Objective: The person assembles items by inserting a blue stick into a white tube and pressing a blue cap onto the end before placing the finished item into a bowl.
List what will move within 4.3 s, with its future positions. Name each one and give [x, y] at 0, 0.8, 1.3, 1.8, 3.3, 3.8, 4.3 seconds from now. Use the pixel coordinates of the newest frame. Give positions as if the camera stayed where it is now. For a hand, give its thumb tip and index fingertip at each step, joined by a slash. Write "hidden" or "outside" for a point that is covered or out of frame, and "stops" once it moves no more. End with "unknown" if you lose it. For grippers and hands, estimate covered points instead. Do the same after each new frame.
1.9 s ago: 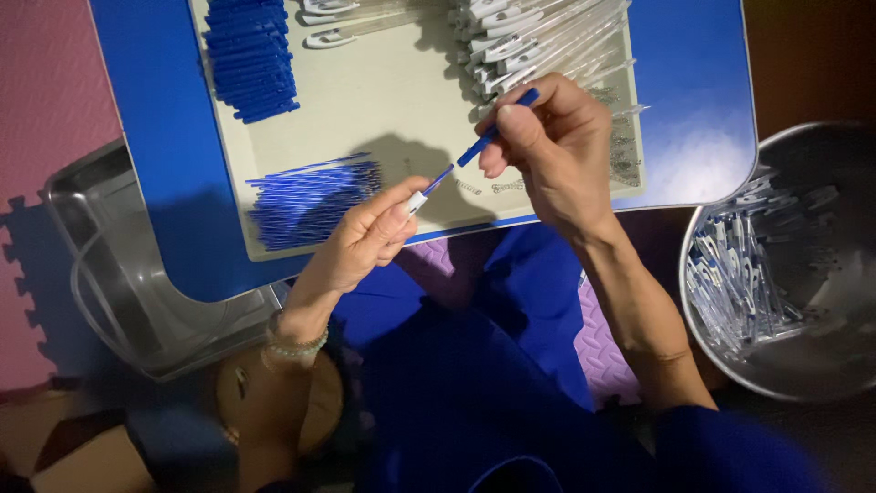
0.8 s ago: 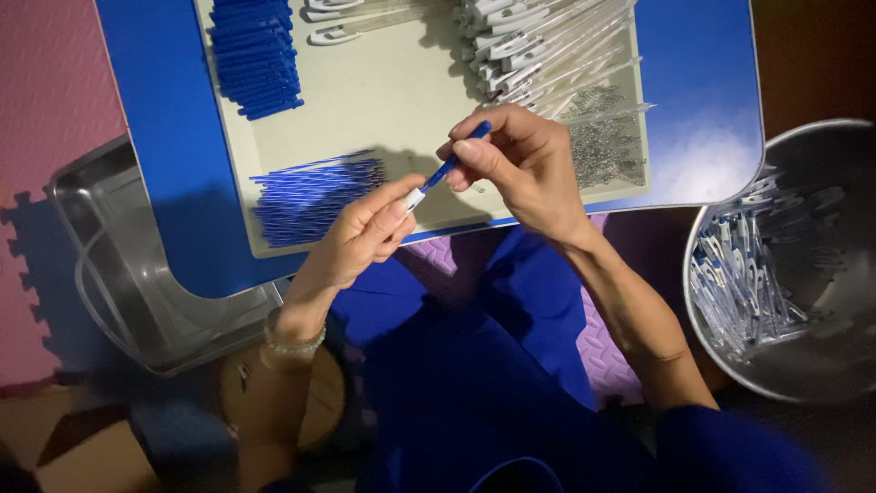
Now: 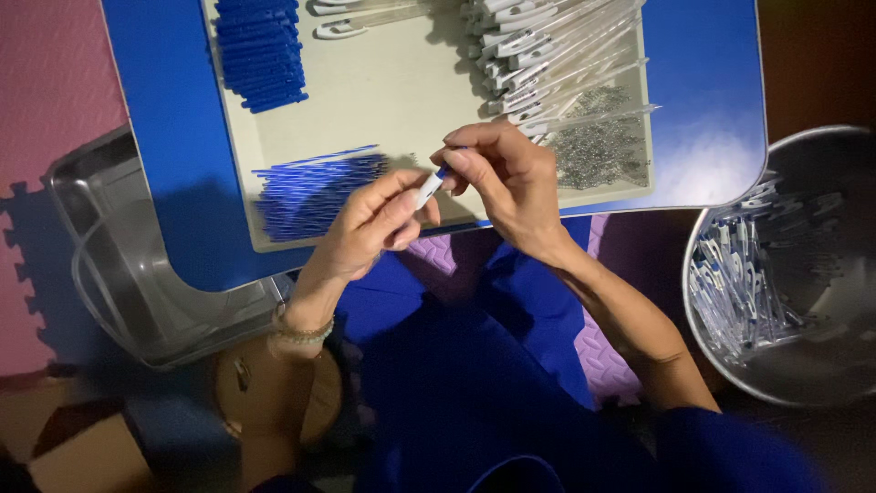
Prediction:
left hand: [417, 193]/[440, 178] [423, 189]/[441, 185] [423, 186]/[444, 181] [428, 185]/[445, 196] [341, 146]/[342, 129] [348, 158]/[346, 151] [362, 152]/[360, 147]
right hand: [450, 157]/[449, 139] [451, 165]/[442, 161] [442, 167]/[441, 159] [446, 170]/[442, 171] [751, 235]/[791, 206] [415, 174]/[431, 153] [429, 154]/[423, 150]

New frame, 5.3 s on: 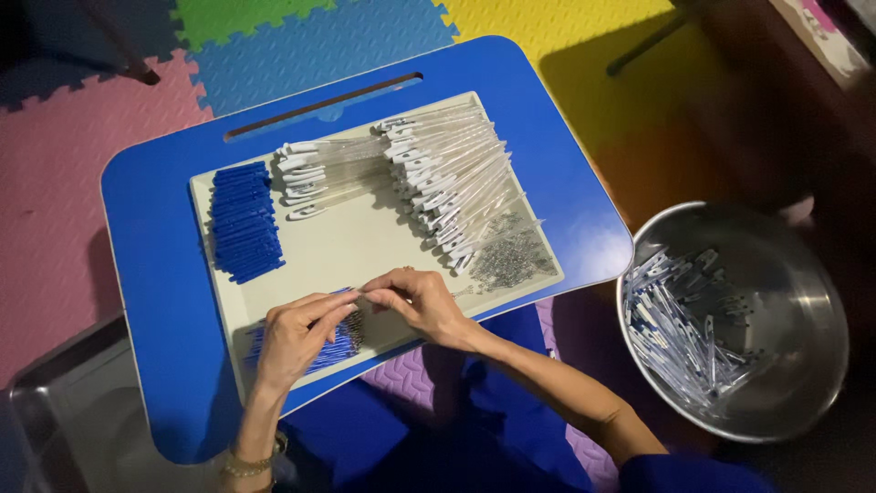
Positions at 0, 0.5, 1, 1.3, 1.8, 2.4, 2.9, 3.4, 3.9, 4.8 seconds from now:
clear pen barrel with white clip: [338, 200] [338, 200] [338, 200] [338, 200] [338, 200] [338, 200] [340, 214] [339, 250] [343, 260] [308, 266]
thin blue ink refill: [345, 296] [351, 295] [351, 308] [350, 313] [330, 304] [405, 235] [426, 231] [399, 210] [359, 209] [286, 229]
small metal spring: [363, 293] [369, 292] [362, 308] [368, 299] [377, 284] [388, 266] [401, 255] [351, 240] hidden hidden
left hand: [344, 308]/[357, 293] [351, 307]/[364, 294] [364, 317]/[366, 295] [357, 327]/[370, 283] [312, 285]/[297, 266] [301, 252]/[301, 239] [330, 224]/[319, 218] [349, 254]/[344, 240] [351, 259]/[336, 236] [308, 253]/[305, 228]
right hand: [370, 296]/[364, 290] [374, 296]/[368, 291] [362, 315]/[361, 305] [361, 314]/[355, 315] [360, 316]/[353, 307] [382, 273]/[379, 272] [398, 259]/[395, 260] [356, 242]/[352, 233] [341, 241]/[327, 233] [306, 225]/[289, 207]

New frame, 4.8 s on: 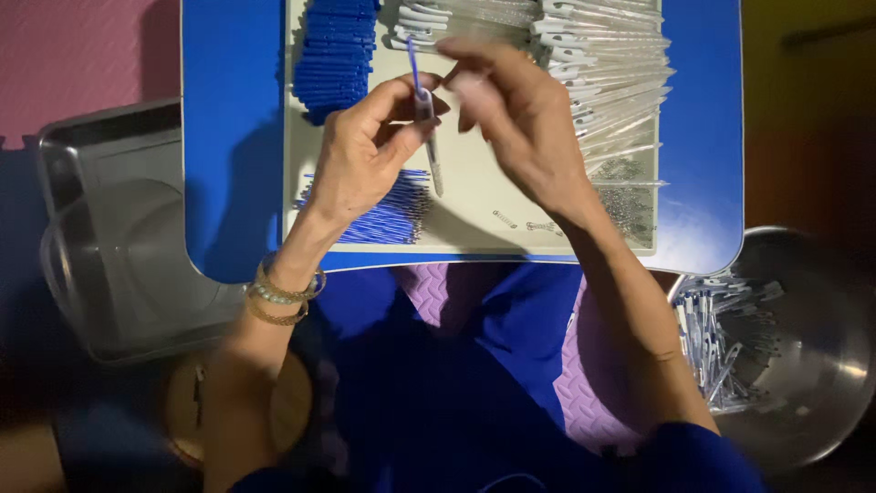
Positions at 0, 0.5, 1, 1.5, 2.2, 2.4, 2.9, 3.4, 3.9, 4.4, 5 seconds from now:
clear pen barrel with white clip: [430, 137] [347, 135] [412, 136] [442, 163] [445, 162] [445, 161] [450, 161] [463, 147] [519, 174] hidden hidden
thin blue ink refill: [416, 79] [350, 135] hidden hidden hidden hidden hidden hidden hidden hidden hidden
blue plunger cap: hidden hidden [501, 112] [514, 122] [519, 134] [519, 135] [515, 129] [488, 126] [539, 127] hidden hidden
left hand: [430, 121]/[438, 87] [332, 92]/[342, 49] [428, 149]/[428, 96] [456, 174]/[475, 135] [466, 172]/[467, 142] [464, 171]/[465, 138] [469, 171]/[472, 144] [477, 157]/[477, 127] [533, 169]/[538, 144] [403, 174]/[401, 151] [414, 163]/[414, 163]
right hand: [460, 82]/[440, 50] [382, 147]/[380, 139] [500, 119]/[513, 70] [535, 118]/[551, 89] [501, 137]/[527, 120] [509, 137]/[519, 124] [493, 131]/[520, 112] [506, 147]/[492, 110] [511, 219]/[526, 164] [738, 367]/[754, 383] [505, 223]/[510, 217]

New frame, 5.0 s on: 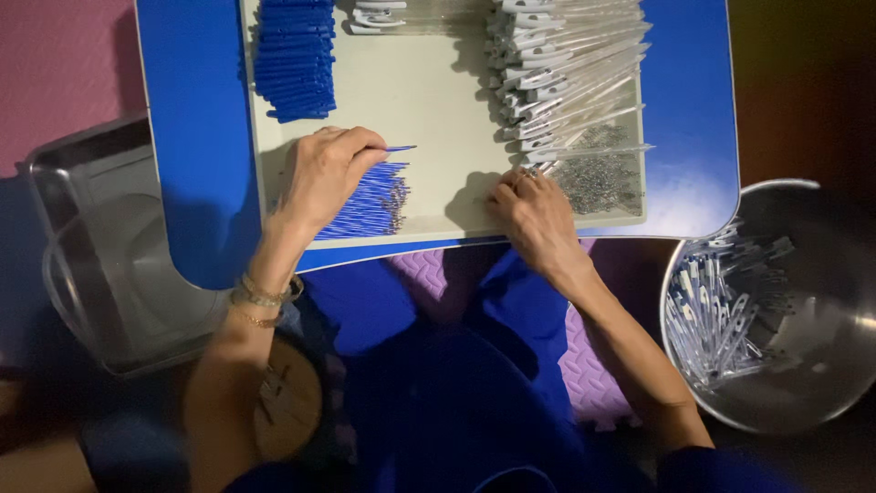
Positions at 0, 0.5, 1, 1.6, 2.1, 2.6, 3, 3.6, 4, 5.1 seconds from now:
clear pen barrel with white clip: [411, 29] [411, 29] [411, 29] [411, 29] [412, 33] [401, 140] [404, 146] [397, 156] [382, 157] [267, 133]
thin blue ink refill: [383, 149] [429, 180] [437, 185] [403, 142] [313, 132] [253, 109] [256, 107] [258, 101] [267, 98] hidden
small metal spring: [477, 191] [471, 185] [470, 188] [442, 172] [370, 146] [324, 122] [324, 120] [329, 126] hidden hidden
left hand: [385, 149]/[386, 150] [420, 177]/[430, 180] [426, 182]/[435, 186] [408, 162]/[313, 80] [343, 132]/[343, 113] [284, 103]/[279, 82] [287, 101]/[288, 82] [294, 100]/[293, 76] [309, 105]/[308, 76] [308, 128]/[292, 99]
right hand: [490, 202]/[494, 195] [475, 187]/[477, 180] [482, 189]/[483, 185] [450, 178]/[444, 178] [436, 36]/[426, 22] [434, 118]/[431, 116] [435, 145]/[425, 133] [412, 164]/[413, 150] [395, 163]/[398, 154] [360, 124]/[367, 125]

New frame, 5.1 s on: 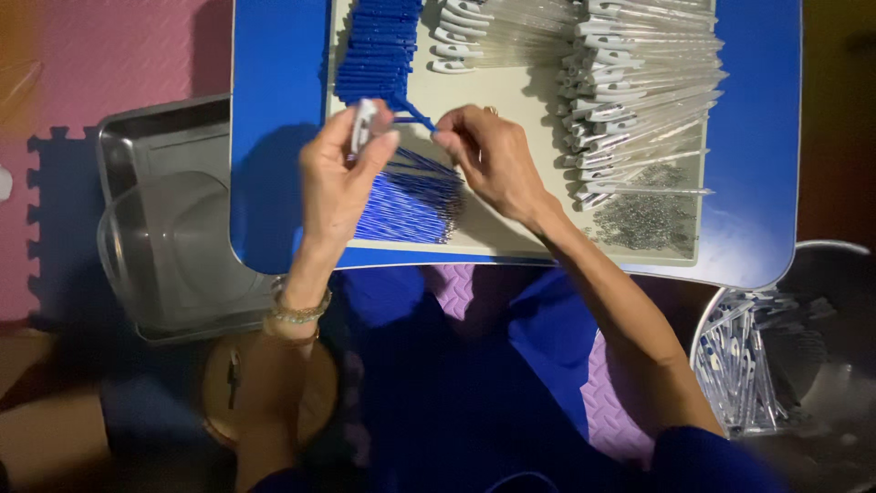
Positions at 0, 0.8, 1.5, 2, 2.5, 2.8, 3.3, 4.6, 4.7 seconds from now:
clear pen barrel with white clip: [361, 137] [471, 180] [484, 184] [489, 182] [505, 176] [514, 176] [524, 188] [530, 182] [537, 185]
blue plunger cap: [418, 116] [526, 128] [529, 148] [522, 151] [522, 154] [520, 157] [531, 168] [542, 160] [542, 165]
left hand: [393, 135]/[381, 107] [471, 187]/[483, 150] [484, 196]/[492, 163] [491, 194]/[496, 162] [508, 188]/[512, 156] [511, 187]/[518, 155] [519, 201]/[533, 169] [518, 197]/[528, 171] [521, 204]/[532, 179]
right hand: [436, 137]/[440, 138] [561, 103]/[544, 103] [534, 150]/[532, 131] [519, 158]/[545, 135] [548, 159]/[526, 143] [541, 166]/[523, 151] [537, 161]/[535, 153] [549, 152]/[543, 146] [549, 156]/[544, 150]

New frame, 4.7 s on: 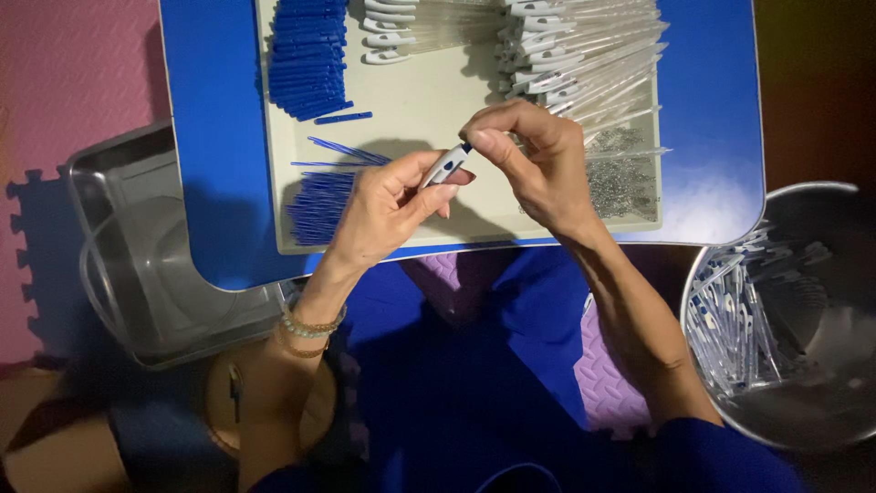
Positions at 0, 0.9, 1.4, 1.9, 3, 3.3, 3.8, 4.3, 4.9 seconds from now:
clear pen barrel with white clip: [441, 170] [443, 174] [461, 189] [466, 184] [486, 173] hidden hidden hidden hidden
blue plunger cap: [467, 147] [466, 153] [490, 162] [489, 163] [505, 145] hidden hidden hidden hidden
thin blue ink refill: [355, 151] [355, 151] [355, 151] [355, 151] [355, 151] [355, 151] [364, 155] [367, 150] [411, 152]
left hand: [453, 189]/[463, 162] [457, 187]/[462, 170] [460, 207]/[473, 182] [473, 198]/[485, 171] [479, 188]/[494, 180] [525, 218]/[536, 178] [359, 157]/[355, 142] [360, 157]/[351, 153] [391, 165]/[398, 153]
right hand: [472, 136]/[467, 131] [474, 151]/[466, 152] [497, 151]/[488, 147] [496, 152]/[486, 147] [531, 175]/[511, 134] [764, 210]/[721, 212] [752, 230]/[781, 216] [468, 56]/[441, 26] [550, 211]/[542, 203]

